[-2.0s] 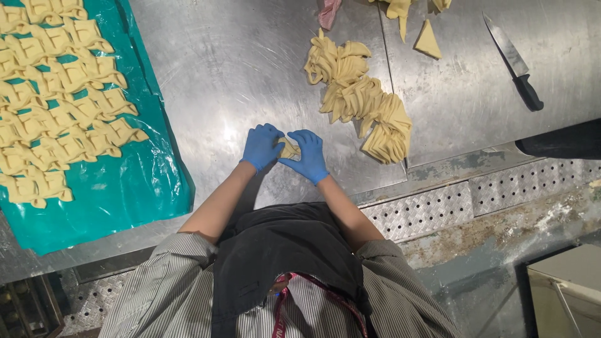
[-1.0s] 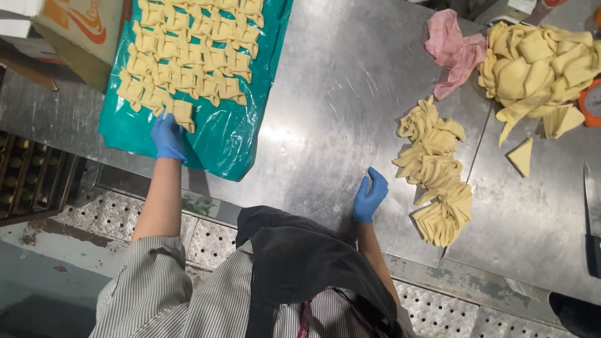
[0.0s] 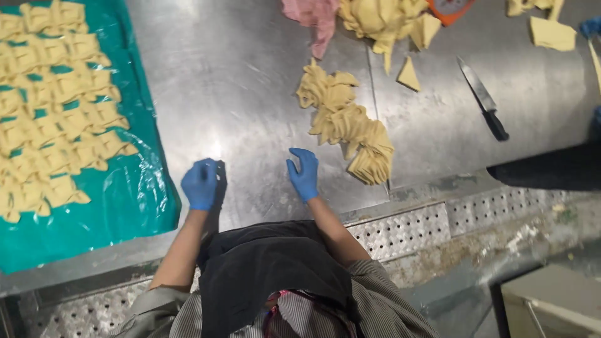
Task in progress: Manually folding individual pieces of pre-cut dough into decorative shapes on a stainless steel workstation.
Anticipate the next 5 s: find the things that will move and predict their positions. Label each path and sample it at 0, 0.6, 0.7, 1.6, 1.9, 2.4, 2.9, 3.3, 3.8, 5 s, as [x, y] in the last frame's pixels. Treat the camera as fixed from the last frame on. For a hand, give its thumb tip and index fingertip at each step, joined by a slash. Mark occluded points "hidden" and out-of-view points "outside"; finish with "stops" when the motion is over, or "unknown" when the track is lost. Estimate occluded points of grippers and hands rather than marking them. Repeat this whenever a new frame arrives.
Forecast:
folded yellow dough piece: hidden hidden hidden [391, 134] [402, 135] [293, 150] [288, 158] [283, 169] stops
left hand: [212, 163]/[210, 162] [254, 164]/[247, 175] [254, 164]/[248, 175] [256, 163]/[248, 175] [255, 162]/[249, 174] [290, 158]/[289, 150] [291, 167]/[286, 157] [266, 162]/[269, 161] [283, 164]/[280, 153] [281, 184]/[285, 177]
right hand: [289, 160]/[292, 150] [375, 145]/[392, 134] [377, 144]/[390, 132] [385, 136]/[394, 128] [415, 136]/[409, 136] [298, 161]/[296, 153] [293, 167]/[292, 159] [303, 164]/[302, 159] [291, 167]/[294, 157] [298, 184]/[287, 175]

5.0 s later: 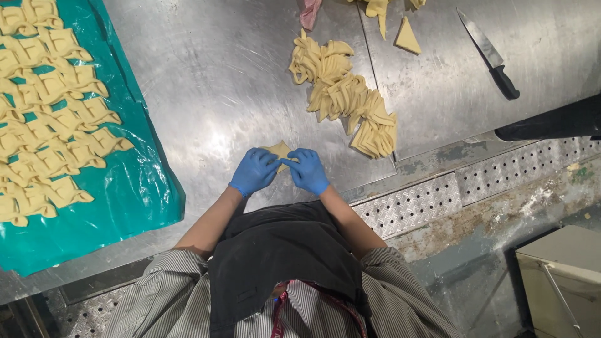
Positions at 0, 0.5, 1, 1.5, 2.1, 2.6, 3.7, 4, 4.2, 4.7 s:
folded yellow dough piece: [279, 154] [279, 154] [280, 149] [283, 155] [285, 153] [281, 159] [92, 189] [90, 178] stops
left hand: [275, 170]/[279, 162] [277, 177]/[276, 164] [278, 166]/[279, 160] [279, 147]/[280, 142] [278, 146]/[283, 135] [273, 160]/[275, 153] [66, 191]/[45, 191] [210, 151]/[208, 161] [248, 147]/[242, 160] [253, 142]/[245, 156]
right hand: [293, 168]/[280, 160] [284, 172]/[282, 162] [282, 168]/[283, 162] [286, 149]/[287, 144] [278, 165]/[288, 142] [290, 155]/[302, 136] [286, 160]/[293, 146] [285, 153]/[289, 140] [318, 146]/[320, 137] [388, 126]/[403, 122]

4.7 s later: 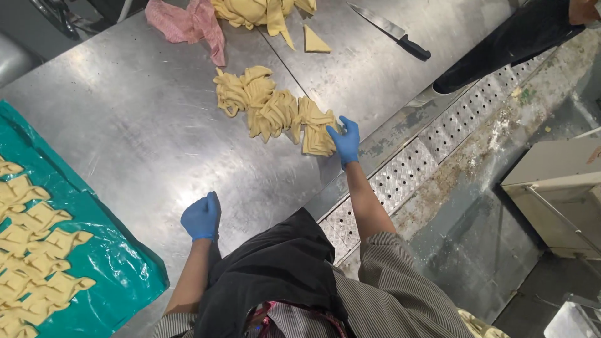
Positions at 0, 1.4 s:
right hand: [331, 128]/[342, 119] [334, 103]/[328, 103]

